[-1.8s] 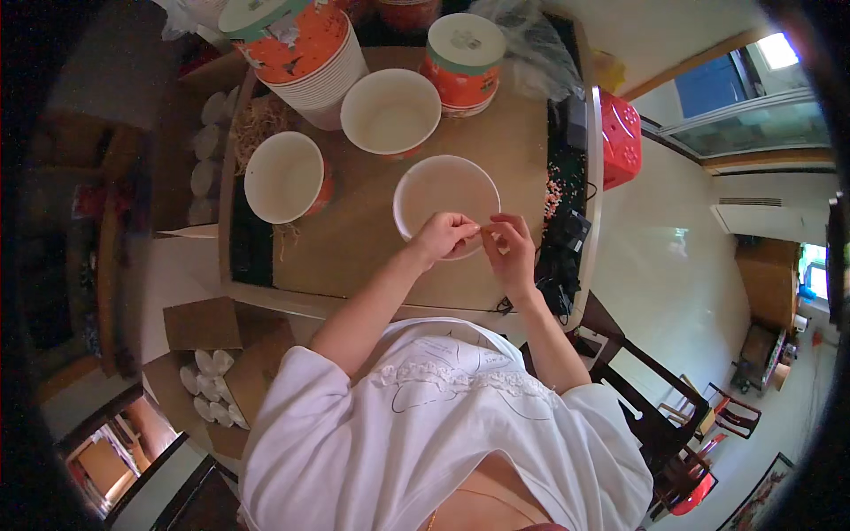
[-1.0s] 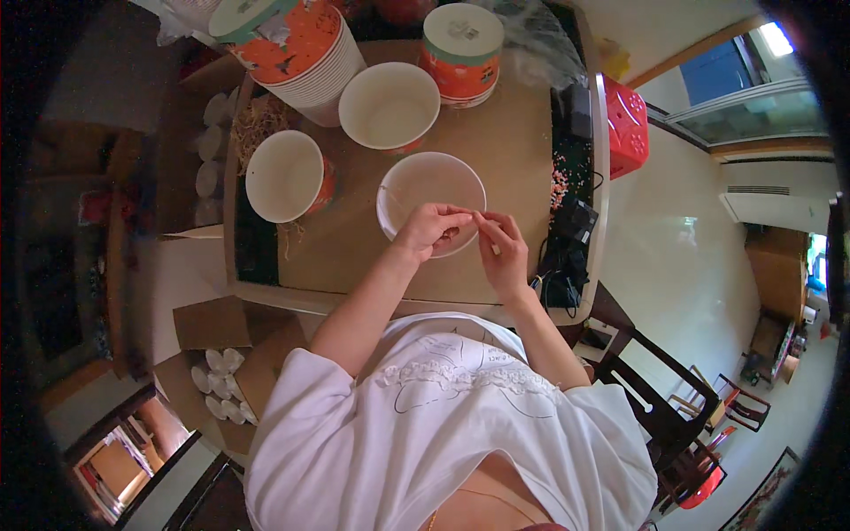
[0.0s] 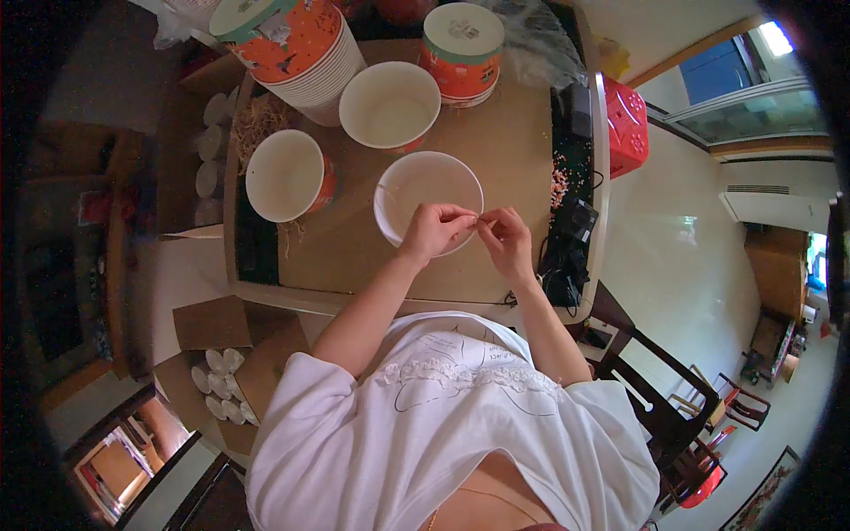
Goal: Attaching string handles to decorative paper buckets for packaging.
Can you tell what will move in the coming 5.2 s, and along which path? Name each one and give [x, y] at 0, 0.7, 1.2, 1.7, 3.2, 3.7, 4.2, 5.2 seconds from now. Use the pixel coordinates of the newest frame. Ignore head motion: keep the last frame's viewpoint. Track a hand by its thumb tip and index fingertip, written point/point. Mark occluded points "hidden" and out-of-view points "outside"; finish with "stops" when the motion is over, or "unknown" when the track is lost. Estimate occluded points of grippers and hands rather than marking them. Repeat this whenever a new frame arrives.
left hand: [470, 219]/[475, 219] [469, 216]/[473, 219] [469, 216]/[469, 217] [468, 208]/[472, 217] [463, 202]/[466, 211] [462, 198]/[462, 209] [457, 194]/[458, 202] [475, 223]/[469, 222]

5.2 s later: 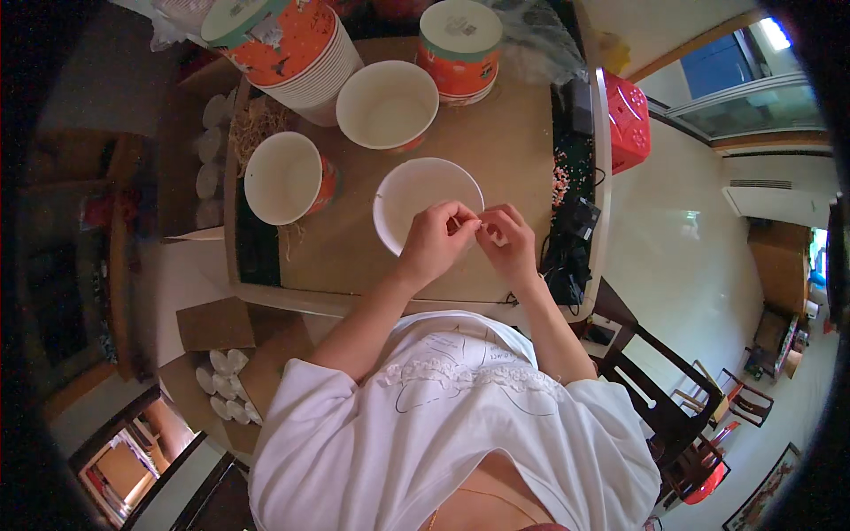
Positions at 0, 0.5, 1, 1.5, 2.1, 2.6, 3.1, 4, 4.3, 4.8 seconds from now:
orange Halloween paper bucket: [428, 208] [431, 216] [461, 254] [463, 264] outside [459, 45] stops
orange Halloween paper bucket: [388, 106] [388, 106] [388, 106] [388, 106] [388, 106] [387, 127] [467, 182] stops
orange Halloween paper bucket: [287, 178] [287, 178] [287, 178] [287, 178] [287, 178] [287, 178] [285, 181] [348, 141] stops
tan twine string: hidden hidden hidden hidden hidden hidden hidden hidden [454, 292] [430, 278]
left hand: [475, 224]/[470, 222] [486, 239]/[485, 234] [415, 212]/[419, 216] [433, 222]/[436, 232] [418, 5]/outside [418, 181]/[415, 155] [283, 203]/[248, 204] [386, 267]/[386, 265] [449, 294]/[447, 290] [442, 302]/[442, 298]
right hand: [479, 229]/[479, 220] [493, 228]/[492, 216] [500, 213]/[500, 212] [505, 240]/[497, 240] [533, 26]/outside [517, 140]/[519, 113] [489, 184]/[496, 159] [540, 193]/[542, 178] [455, 269]/[450, 273] [442, 265]/[431, 263]

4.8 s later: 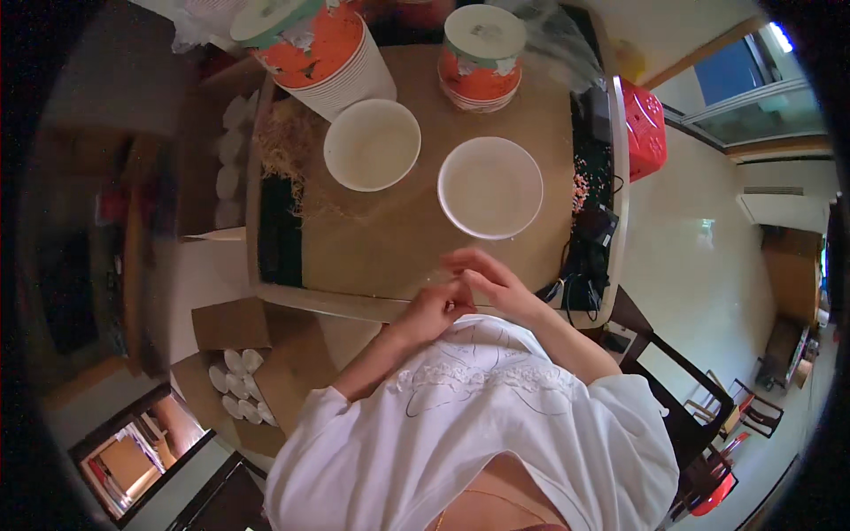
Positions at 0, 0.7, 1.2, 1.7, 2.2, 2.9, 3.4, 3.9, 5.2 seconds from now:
orange Halloween paper bucket: [490, 187] [490, 187] [490, 187] [490, 187] [490, 187] [491, 187] [496, 189] [483, 176] [454, 182]
tan twine string: [454, 281] [424, 248] [589, 229] [593, 225] [497, 263] [500, 265] [511, 268] [506, 261] [503, 247]
tan twine string: hidden hidden [342, 230] [368, 227] [456, 221] stops
left hand: [464, 306]/[464, 301] [354, 236]/[353, 231] [294, 233]/[292, 230] [315, 217]/[312, 212] [480, 291]/[486, 282] [484, 251]/[488, 238] [492, 197]/[495, 185] [485, 199]/[485, 186] [451, 242]/[456, 224]
right hand: [467, 269]/[456, 267] [497, 264]/[499, 264] [663, 236]/[659, 231] [609, 233]/[605, 231] [498, 293]/[496, 289] [520, 263]/[522, 263] [517, 224]/[521, 220] [500, 238]/[504, 232] [516, 216]/[516, 209]

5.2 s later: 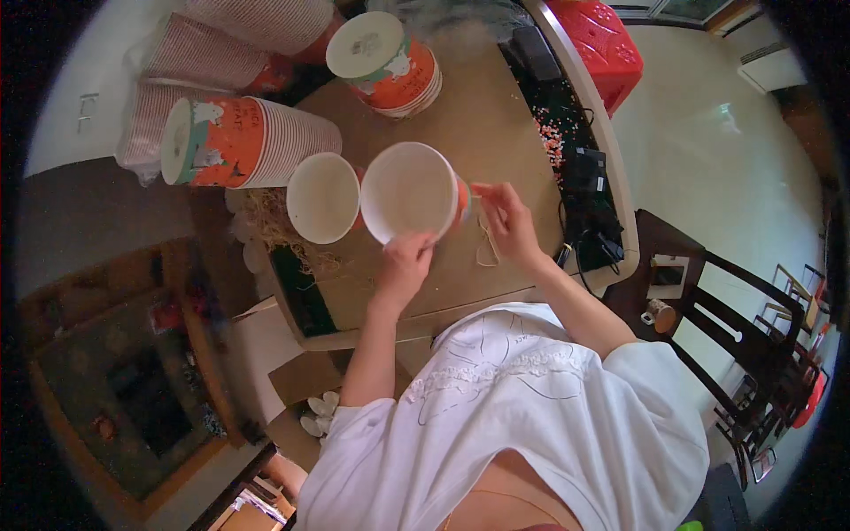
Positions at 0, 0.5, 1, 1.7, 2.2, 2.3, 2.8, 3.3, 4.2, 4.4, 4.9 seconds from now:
orange Halloween paper bucket: [414, 194] [442, 212] [452, 225] [448, 200] [431, 194] [424, 195] [424, 199] [426, 199] [454, 209] [447, 211] [441, 201]
tan twine string: [483, 239] [462, 203] [461, 203] [461, 204] [479, 173] [480, 171] [480, 172] [481, 171] [484, 238] [488, 222] [472, 214]
left hand: [432, 253]/[430, 234] [429, 233]/[431, 210] [428, 247]/[438, 202] [428, 231]/[433, 208] [434, 227]/[435, 204] [440, 231]/[440, 204] [447, 234]/[445, 198] [452, 234]/[453, 198] [472, 203]/[480, 203] [470, 208]/[474, 207] [478, 224]/[473, 218]
right hand: [485, 202]/[483, 195] [472, 233]/[471, 228] [476, 222]/[476, 214] [470, 243]/[469, 239] [476, 219]/[475, 213] [470, 213]/[471, 204] [470, 211]/[475, 203] [475, 211]/[479, 206] [464, 298]/[464, 288] [481, 213]/[477, 209] [478, 201]/[479, 197]

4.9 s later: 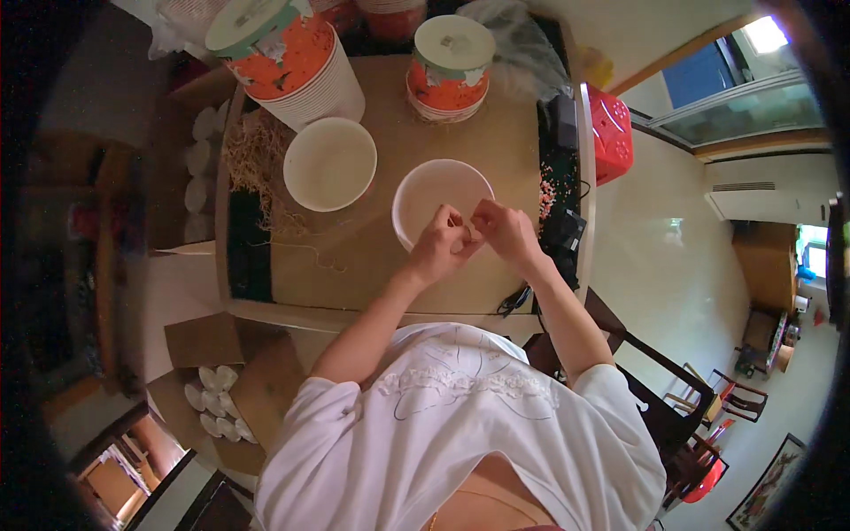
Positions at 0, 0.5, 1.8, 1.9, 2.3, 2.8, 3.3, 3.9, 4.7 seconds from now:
tan twine string: [470, 230] [475, 230] [476, 225] [476, 225] [478, 225] [476, 222] [473, 223] [469, 221] [485, 245]
left hand: [475, 240]/[472, 233] [470, 240]/[485, 232] [471, 220]/[472, 228] [471, 218]/[471, 227] [471, 222]/[473, 222] [468, 223]/[472, 217] [466, 214]/[464, 214] [459, 212]/[457, 212] [484, 242]/[478, 243]
right hand: [480, 220]/[480, 218] [486, 217]/[486, 214] [483, 233]/[481, 225] [483, 233]/[481, 223] [485, 231]/[483, 220] [479, 226]/[483, 225] [477, 230]/[480, 224] [479, 227]/[482, 224] [503, 238]/[500, 225]

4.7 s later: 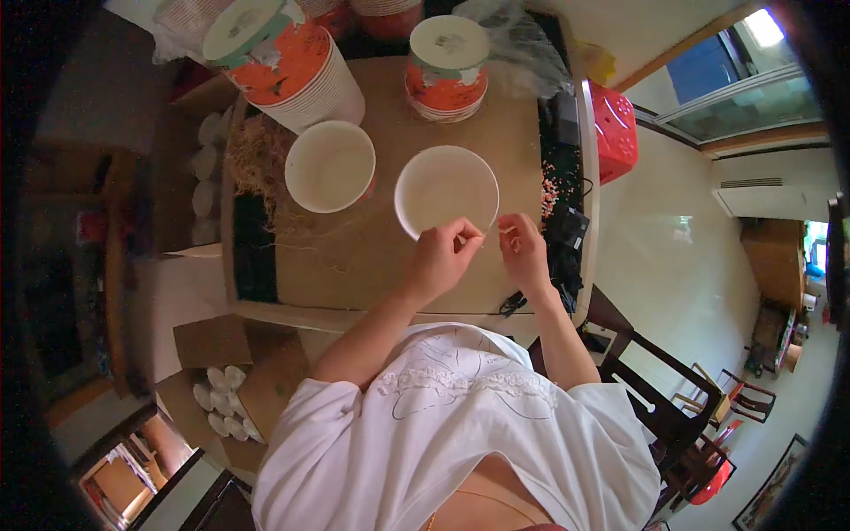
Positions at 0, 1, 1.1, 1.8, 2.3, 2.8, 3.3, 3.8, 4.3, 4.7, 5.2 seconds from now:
orange Halloween paper bucket: [446, 195] [439, 195] [440, 195] [439, 204] [437, 201] [433, 204] [423, 210] [421, 209] [434, 252] [450, 252] [476, 189]
tan twine string: [482, 244] [467, 226] [471, 226] [468, 246] [474, 241] [465, 234] [462, 234] [457, 236] [464, 234] [468, 227] [459, 213]
left hand: [481, 241]/[475, 242] [448, 216]/[445, 212] [455, 225]/[452, 215] [461, 237]/[458, 227] [464, 243]/[466, 233] [460, 230]/[456, 231] [457, 232]/[456, 234] [454, 235]/[452, 237] [450, 243]/[451, 240] [437, 250]/[434, 255] [437, 270]/[443, 271]
right hand: [502, 237]/[499, 224] [484, 241]/[484, 235] [485, 243]/[486, 237] [477, 249]/[476, 247] [489, 243]/[486, 232] [473, 245]/[471, 235] [470, 240]/[469, 233] [469, 238]/[466, 233] [481, 234]/[479, 228] [487, 220]/[486, 213] [490, 216]/[475, 202]

